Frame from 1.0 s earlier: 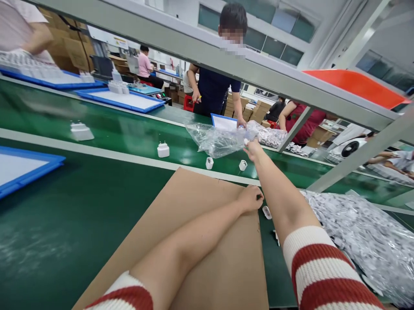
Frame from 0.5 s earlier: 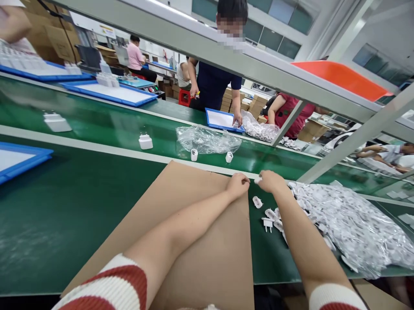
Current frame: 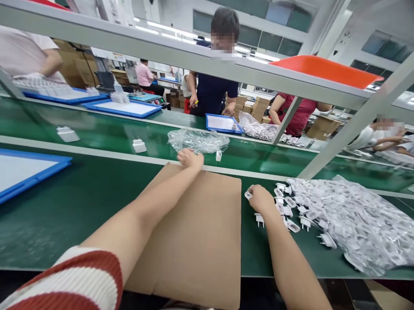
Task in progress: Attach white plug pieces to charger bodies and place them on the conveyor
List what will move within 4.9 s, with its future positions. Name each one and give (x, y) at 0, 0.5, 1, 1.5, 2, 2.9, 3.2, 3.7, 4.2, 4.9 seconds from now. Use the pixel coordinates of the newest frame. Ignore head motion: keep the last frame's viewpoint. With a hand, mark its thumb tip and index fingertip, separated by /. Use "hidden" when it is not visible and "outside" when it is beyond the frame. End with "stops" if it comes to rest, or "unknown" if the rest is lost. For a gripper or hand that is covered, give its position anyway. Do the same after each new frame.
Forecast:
white charger body: (211, 184) (211, 184) (211, 184) (211, 184) (211, 184) (211, 184) (211, 184) (211, 184) (211, 184) (221, 190)
white charger body: (219, 156) (219, 156) (210, 154) (234, 191) (234, 200) (224, 197) (225, 198) (225, 183) (202, 157) (193, 161)
white two-pin plug piece: (248, 195) (246, 196) (242, 195) (246, 188) (244, 190) (233, 194) (231, 194) (224, 176) (201, 153) (193, 155)
white two-pin plug piece: (259, 220) (259, 220) (259, 220) (259, 220) (259, 220) (259, 220) (259, 220) (259, 220) (256, 210) (243, 191)
left hand: (200, 156)/(194, 152) (186, 153)/(179, 148) (211, 153)/(205, 153) (226, 192)/(224, 188) (233, 209)/(233, 193) (234, 205)/(230, 202) (234, 204)/(228, 203) (227, 184)/(224, 177) (204, 161)/(198, 153) (230, 201)/(226, 187)
right hand: (255, 198)/(249, 195) (247, 199)/(245, 193) (239, 200)/(242, 191) (245, 187)/(243, 183) (239, 189)/(240, 185) (239, 199)/(229, 197) (240, 199)/(232, 198) (256, 202)/(255, 193) (263, 211)/(253, 207) (239, 192)/(240, 188)

